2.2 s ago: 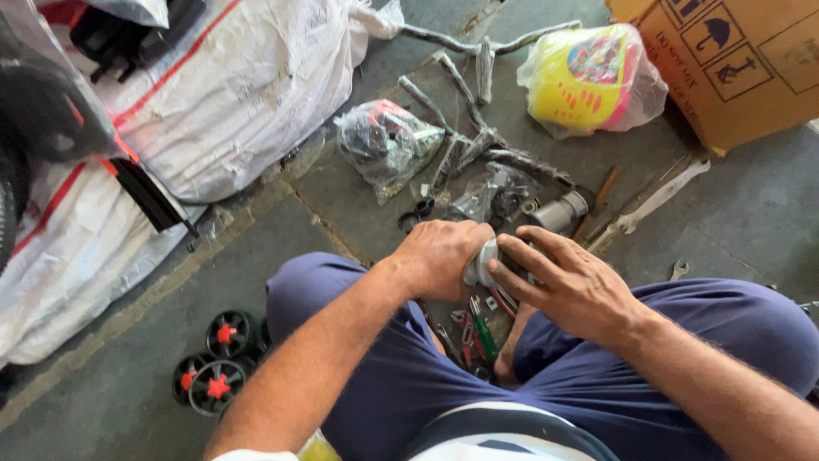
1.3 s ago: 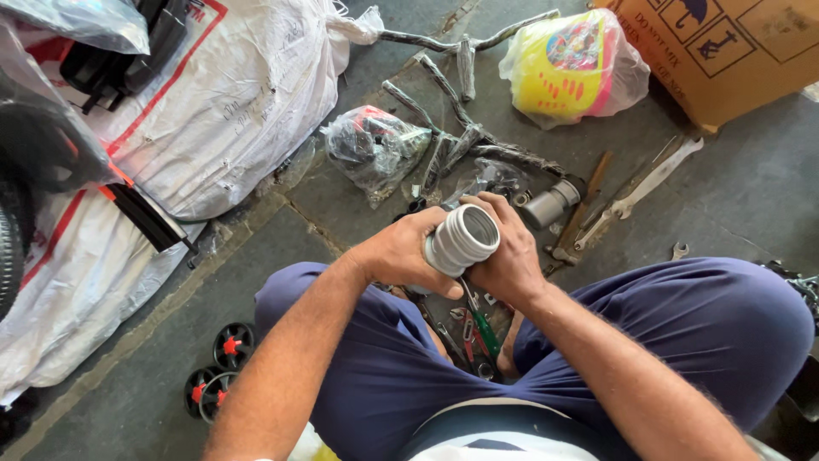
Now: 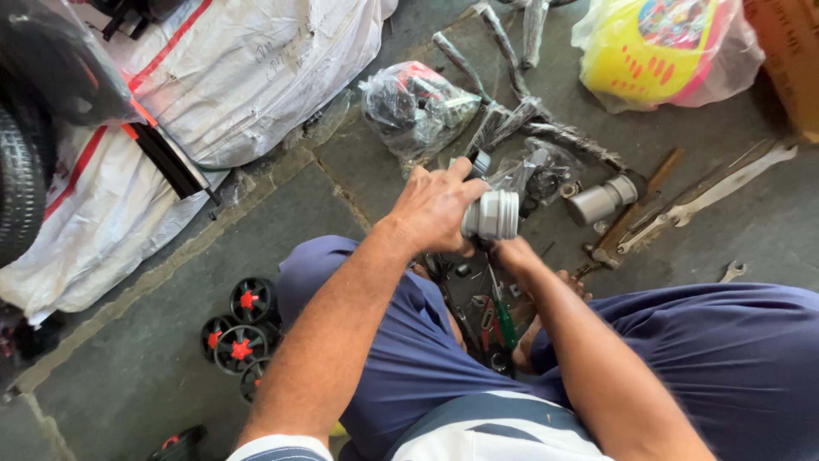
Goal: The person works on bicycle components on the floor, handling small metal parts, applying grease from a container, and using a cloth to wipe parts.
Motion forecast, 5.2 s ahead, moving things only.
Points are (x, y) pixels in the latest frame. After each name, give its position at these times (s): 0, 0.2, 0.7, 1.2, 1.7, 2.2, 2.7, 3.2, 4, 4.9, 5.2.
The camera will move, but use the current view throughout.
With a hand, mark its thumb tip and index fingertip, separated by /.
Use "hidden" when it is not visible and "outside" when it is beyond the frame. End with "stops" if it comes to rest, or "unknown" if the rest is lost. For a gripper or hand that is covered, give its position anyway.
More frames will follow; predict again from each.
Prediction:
grey plastic water bottle: (480, 215) (498, 243) (496, 241) (504, 248) (516, 258) (474, 194) hidden hidden hidden hidden hidden
black bottle cap: (520, 215) (534, 211) (544, 260) (543, 266) (551, 271) (518, 201) (398, 247) stops
grey plastic water bottle: (595, 204) (595, 204) (595, 204) (595, 204) (595, 204) (595, 204) (601, 192) (555, 162) (493, 226) (482, 255) (503, 261)
black bottle cap: (632, 187) (632, 187) (632, 187) (632, 187) (632, 187) (632, 187) (629, 182) (509, 190) (537, 233) (518, 260) (547, 222)
left hand: (465, 251)/(482, 195) (481, 276)/(510, 220) (484, 267)/(510, 225) (497, 267)/(516, 227) (501, 265)/(527, 228) (471, 172)/(471, 175) (345, 271)/(315, 270) (308, 217)/(296, 216) (494, 266)/(503, 215) (497, 274)/(512, 231) (496, 302)/(519, 244)
right hand: (489, 225)/(481, 235) (536, 181)/(508, 176) (541, 292)/(539, 225) (543, 297)/(570, 235) (547, 252)/(552, 236) (543, 199)/(559, 172) (585, 211)/(571, 192) (569, 154)/(586, 128) (500, 255)/(520, 224) (525, 294)/(500, 253) (553, 255)/(553, 190)

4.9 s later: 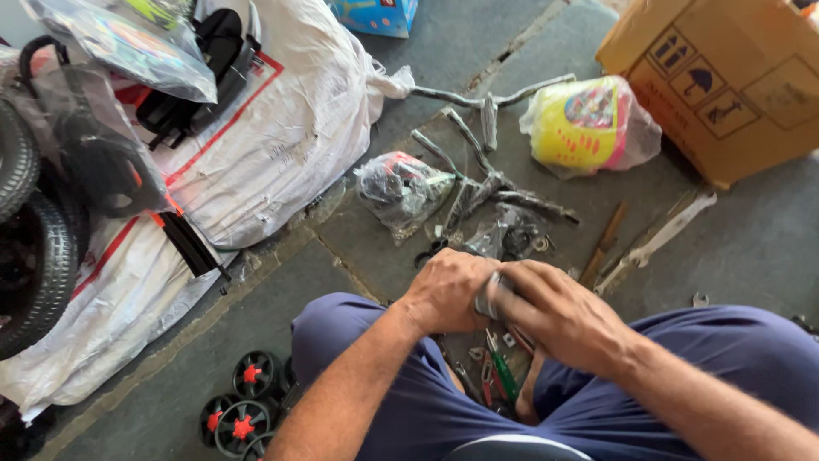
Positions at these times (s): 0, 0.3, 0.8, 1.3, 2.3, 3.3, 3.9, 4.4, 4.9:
grey plastic water bottle: (476, 295) (494, 296) (434, 259) (414, 264) (494, 269) (496, 311) (498, 282) (495, 287) (500, 308)
black bottle cap: (507, 295) (525, 263) hidden hidden (553, 231) (522, 315) (533, 289) (535, 289) (527, 310)
left hand: (491, 311)/(498, 272) (494, 333)/(506, 280) (459, 277)/(467, 255) (444, 285)/(444, 264) (490, 295)/(505, 247) (493, 341)/(507, 305) (514, 292)/(510, 268) (509, 298)/(511, 269) (514, 346)/(521, 301)
right hand: (517, 325)/(491, 289) (536, 290)/(526, 235) (475, 246)/(458, 239) (475, 259)/(448, 270) (529, 254)/(546, 199) (531, 338)/(518, 306) (518, 270)/(531, 262) (518, 270)/(534, 258) (515, 339)/(517, 279)

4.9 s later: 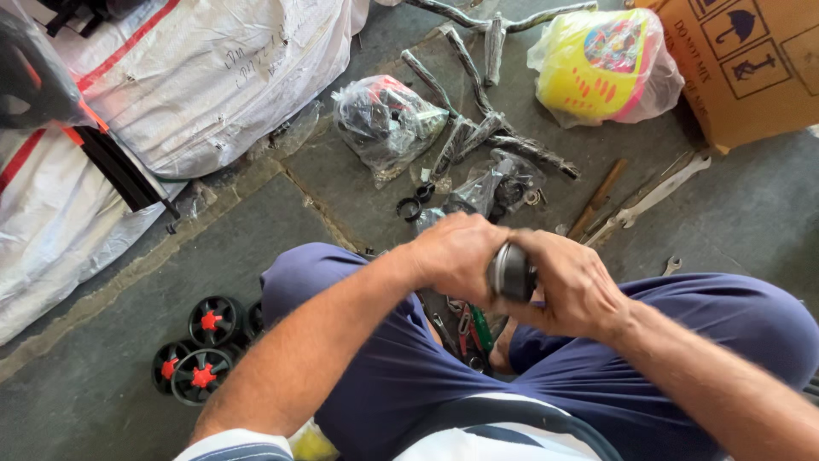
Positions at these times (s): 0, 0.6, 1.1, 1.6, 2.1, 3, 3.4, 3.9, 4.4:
grey plastic water bottle: (484, 266) (486, 270) (492, 268) (457, 212) (433, 184) (326, 261) (327, 255) (330, 245) (334, 227)
black bottle cap: (514, 271) (512, 276) (525, 271) (504, 217) (467, 183) (331, 245) stops
black plastic bottle holder clamp: hidden hidden hidden hidden hidden (446, 247) (437, 229) (438, 181) (469, 170)
left hand: (496, 310)/(509, 261) (488, 315)/(501, 280) (499, 292)/(500, 251) (480, 205)/(480, 191) (447, 190)/(427, 166) (341, 247)/(313, 236) (377, 168)/(371, 154) (443, 174)/(438, 144) (469, 162)/(450, 122)
right hand: (499, 302)/(509, 236) (528, 307)/(498, 275) (517, 284)/(528, 236) (497, 218)/(499, 193) (494, 182)/(475, 199) (451, 245)/(453, 231) (455, 229)/(446, 204) (458, 229)/(461, 222) (427, 299)/(421, 293)

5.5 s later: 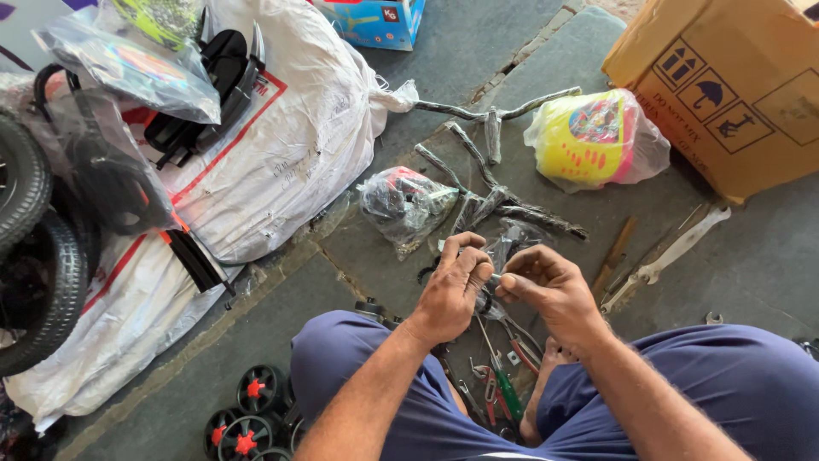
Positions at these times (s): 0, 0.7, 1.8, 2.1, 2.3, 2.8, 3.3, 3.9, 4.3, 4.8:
black plastic bottle holder clamp: (486, 284) (487, 285) (474, 282) (475, 285) (473, 292) (459, 286) (436, 262) (474, 272) (484, 276) (491, 278)
left hand: (489, 265)/(488, 264) (490, 266)/(485, 263) (483, 265)/(479, 261) (483, 268)/(479, 267) (482, 268)/(478, 269) (459, 242)/(465, 245) (412, 227)/(429, 232) (465, 260)/(480, 263) (476, 269)/(488, 274) (487, 279)/(479, 286)
right hand: (507, 277)/(507, 265) (507, 274)/(503, 270) (493, 273)/(489, 268) (491, 277)/(490, 272) (488, 272)/(482, 280) (493, 269)/(486, 266) (488, 264)/(479, 270) (500, 282)/(492, 269) (505, 280)/(502, 265) (508, 281)/(507, 266)

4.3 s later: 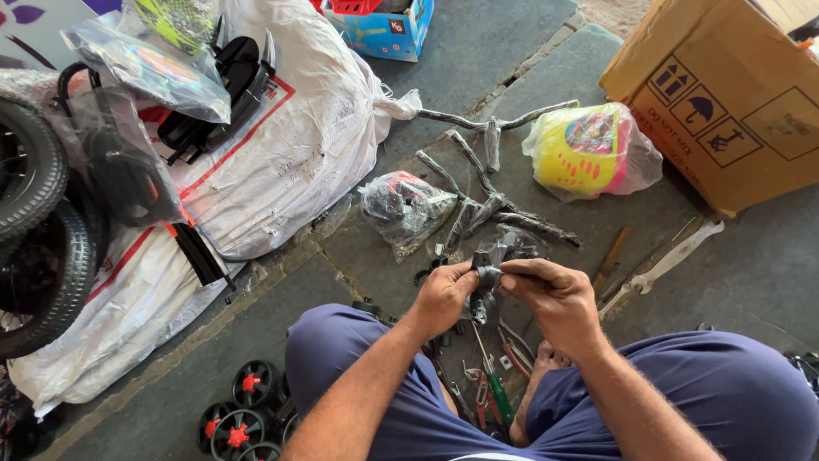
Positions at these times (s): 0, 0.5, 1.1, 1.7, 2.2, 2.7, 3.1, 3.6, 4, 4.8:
black plastic bottle holder clamp: (485, 279) (492, 281) (500, 286) (499, 295) (475, 272) (475, 270) (492, 276) (494, 280) stops
left hand: (478, 272)/(490, 278) (488, 282)/(481, 289) (491, 289)/(485, 282) (494, 287)/(500, 289) (483, 269)/(476, 247) (468, 262)/(475, 252) (483, 272)/(489, 260) (491, 276)/(495, 263) stops
right hand: (506, 283)/(503, 269) (508, 284)/(507, 269) (519, 282)/(521, 262) (524, 276)/(497, 283) (478, 307)/(497, 284) (536, 278)/(529, 260) (515, 280)/(514, 268) stops

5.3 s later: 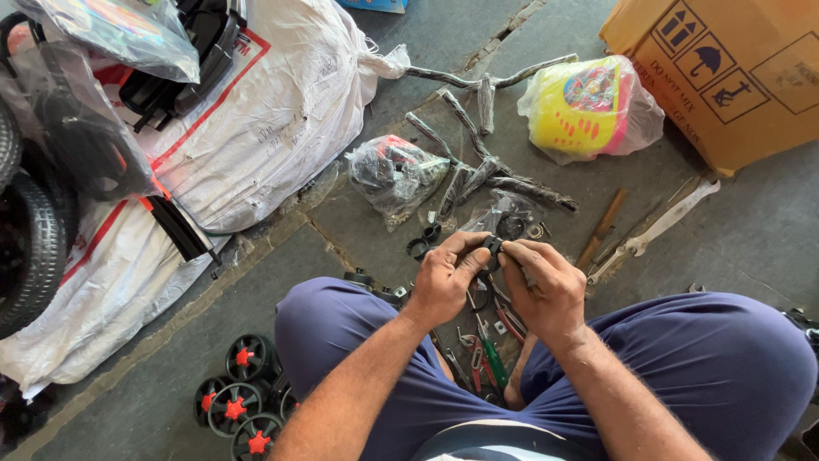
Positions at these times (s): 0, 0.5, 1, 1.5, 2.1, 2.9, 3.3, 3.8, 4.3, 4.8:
black plastic bottle holder clamp: (490, 255) (493, 255) (492, 256) (490, 256) (490, 260) (481, 244) (276, 220) (345, 257) (343, 249) (341, 241)
left hand: (486, 252)/(491, 239) (488, 254)/(492, 241) (489, 255)/(493, 243) (484, 251)/(492, 239) (485, 257)/(495, 236) (485, 254)/(486, 226) (282, 201)/(278, 193) (351, 259)/(343, 248) (365, 243)/(357, 227) (432, 246)/(417, 220)
right hand: (506, 256)/(509, 241) (506, 254)/(511, 245) (506, 257)/(513, 256) (523, 245)/(511, 247) (505, 256)/(506, 248) (505, 256)/(503, 240) (465, 280)/(470, 267) (467, 332)/(466, 328) (447, 324)/(450, 321) (452, 313)/(451, 310)

